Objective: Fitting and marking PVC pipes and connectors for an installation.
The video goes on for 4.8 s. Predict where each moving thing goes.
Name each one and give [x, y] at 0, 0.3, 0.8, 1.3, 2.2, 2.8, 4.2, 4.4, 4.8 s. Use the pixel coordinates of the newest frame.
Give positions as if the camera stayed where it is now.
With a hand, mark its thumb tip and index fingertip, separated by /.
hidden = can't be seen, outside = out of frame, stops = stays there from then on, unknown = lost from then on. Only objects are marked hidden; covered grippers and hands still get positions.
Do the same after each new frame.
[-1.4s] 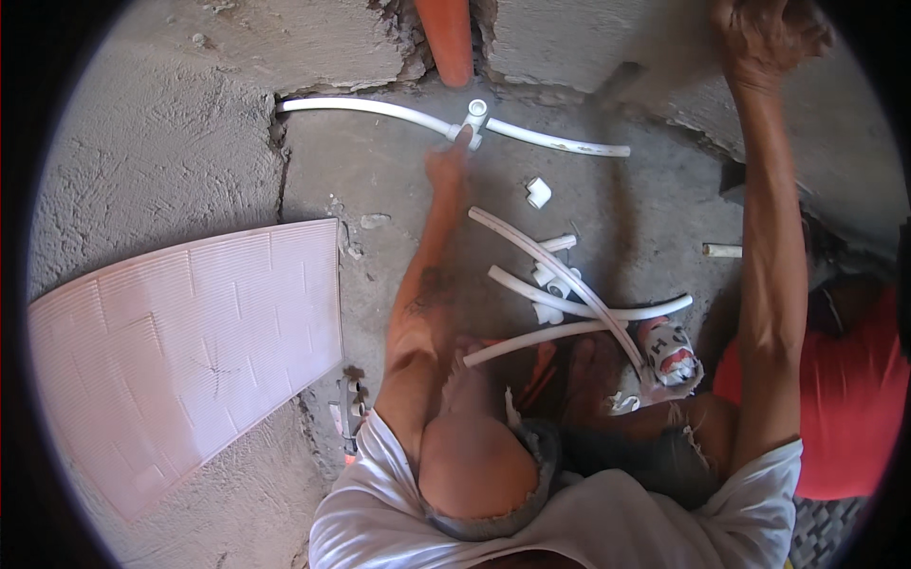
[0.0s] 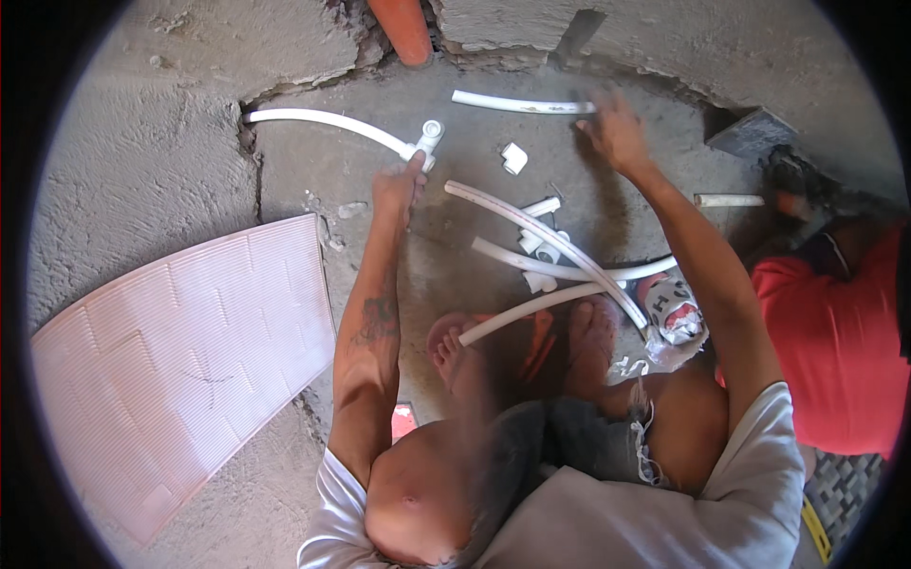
white tee connector: [531, 239] [531, 239] [531, 239] [531, 239] [531, 239] [530, 235] [557, 107] stops
left hand: [422, 151]/[421, 174] [420, 153]/[422, 172] [411, 175]/[417, 189] [461, 268]/[460, 263] [524, 253]/[513, 234] [516, 249]/[508, 241] [542, 124]/[539, 102] [540, 127]/[534, 107] [538, 119]/[533, 102]
right hand: [583, 125]/[587, 91] [578, 127]/[587, 94] [575, 133]/[583, 102] [572, 205]/[569, 190] [551, 232]/[533, 221] [546, 235]/[531, 224] [564, 116]/[560, 111] [561, 121]/[560, 116] [562, 121]/[568, 117]

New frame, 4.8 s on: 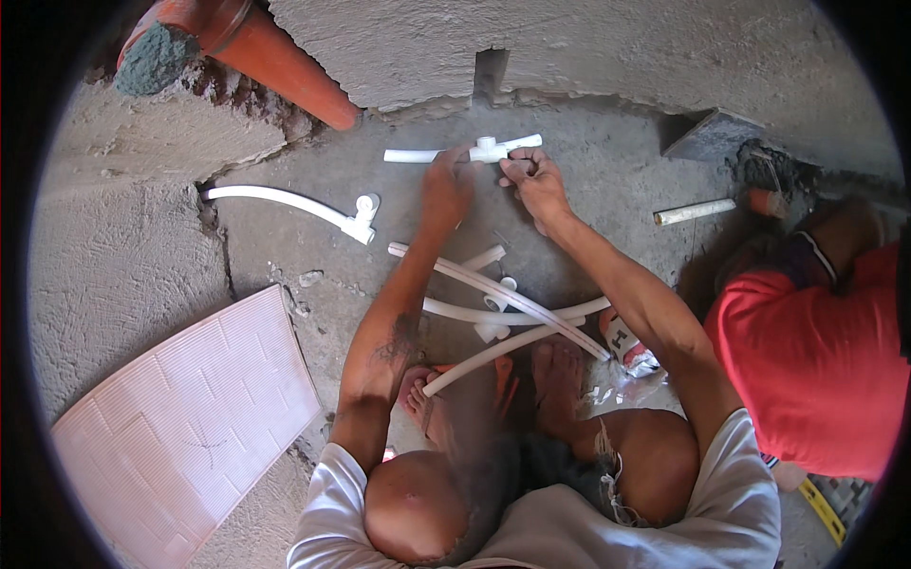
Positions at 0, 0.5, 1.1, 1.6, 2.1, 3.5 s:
white tee connector: [488, 151] [481, 153] [515, 205] stops
long white pipe with red stripe: [508, 296] [508, 296] [508, 296] [491, 289] [539, 253] [580, 284]
orange pipe fusion welder: hidden hidden hidden [327, 471] [358, 471] [339, 417]
left hand: [476, 164]/[470, 146] [469, 167]/[461, 148] [329, 303]/[329, 305] [348, 493]/[350, 487] [449, 379]/[431, 369] [348, 461]/[320, 452]
right hand: [503, 160]/[510, 153] [489, 161]/[506, 154] [523, 168]/[532, 148] [486, 282]/[490, 251] [535, 251]/[547, 238] [435, 218]/[429, 188]

